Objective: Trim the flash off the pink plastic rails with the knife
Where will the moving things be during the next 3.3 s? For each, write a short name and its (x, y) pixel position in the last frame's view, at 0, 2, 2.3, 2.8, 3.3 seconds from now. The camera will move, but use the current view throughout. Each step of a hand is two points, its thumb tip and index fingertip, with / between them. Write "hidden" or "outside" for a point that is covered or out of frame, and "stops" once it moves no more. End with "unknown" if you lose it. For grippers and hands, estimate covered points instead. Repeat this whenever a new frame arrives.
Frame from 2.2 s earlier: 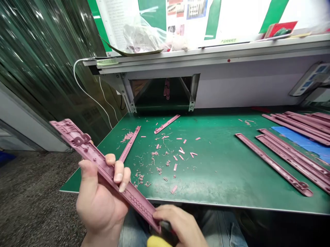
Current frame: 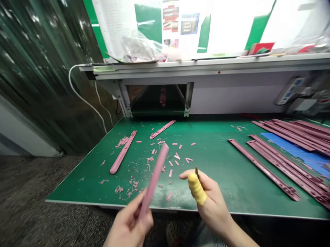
red-handled trimming knife: (198, 177) (159, 230) (173, 204) (225, 169) (156, 130)
pink plastic rail: hidden (137, 195) (140, 190) (211, 155) (225, 148)
right hand: (186, 186)/(180, 192) (161, 237)/(156, 225) (165, 211)/(162, 197) (219, 178)/(217, 176) (151, 130)/(151, 127)

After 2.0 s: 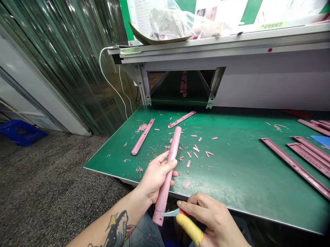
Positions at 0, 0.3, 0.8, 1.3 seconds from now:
red-handled trimming knife: (179, 212) (196, 192) (255, 168) (175, 118)
pink plastic rail: (168, 175) (170, 170) (242, 150) (266, 143)
left hand: (178, 160)/(174, 151) (180, 158)/(174, 149) (171, 167)/(173, 163) (157, 149)/(158, 146)
right hand: (182, 218)/(176, 207) (186, 196)/(183, 183) (245, 176)/(243, 174) (170, 117)/(170, 115)

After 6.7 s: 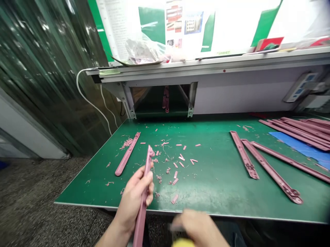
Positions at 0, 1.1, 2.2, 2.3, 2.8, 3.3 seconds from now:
red-handled trimming knife: hidden (171, 246) (167, 245) outside (172, 217) (198, 218)
pink plastic rail: (143, 199) (147, 205) (118, 201) (118, 204) (97, 209) (135, 207)
left hand: (152, 171)/(152, 163) (152, 175)/(152, 166) (104, 182)/(112, 166) (112, 196)/(113, 173) (75, 207)/(85, 175) (158, 221)/(167, 200)
right hand: (167, 239)/(167, 223) outside/(166, 244) outside outside (172, 230)/(168, 234) (176, 230)/(180, 243)

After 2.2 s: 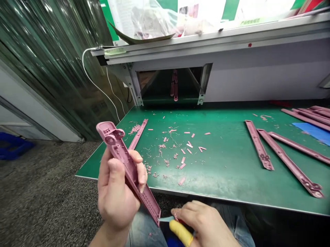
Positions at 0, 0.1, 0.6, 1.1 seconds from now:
red-handled trimming knife: (174, 219) (173, 221) (180, 197) (209, 199)
pink plastic rail: (131, 175) (132, 177) (112, 179) (146, 183)
left hand: (117, 157)/(124, 143) (125, 169)/(126, 149) (91, 175)/(98, 147) (169, 197)/(179, 180)
right hand: (175, 225)/(171, 222) (174, 224)/(170, 221) (180, 207)/(176, 210) (187, 207)/(189, 219)

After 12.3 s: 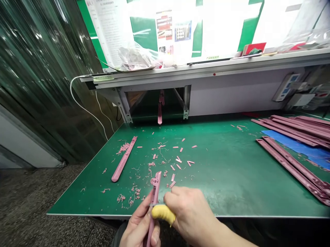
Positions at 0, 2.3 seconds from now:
red-handled trimming knife: (161, 205) (179, 211)
pink plastic rail: (153, 214) (120, 226)
left hand: (152, 208)/(153, 193) (145, 232)/(159, 215)
right hand: (155, 212)/(171, 210) (179, 216)/(179, 233)

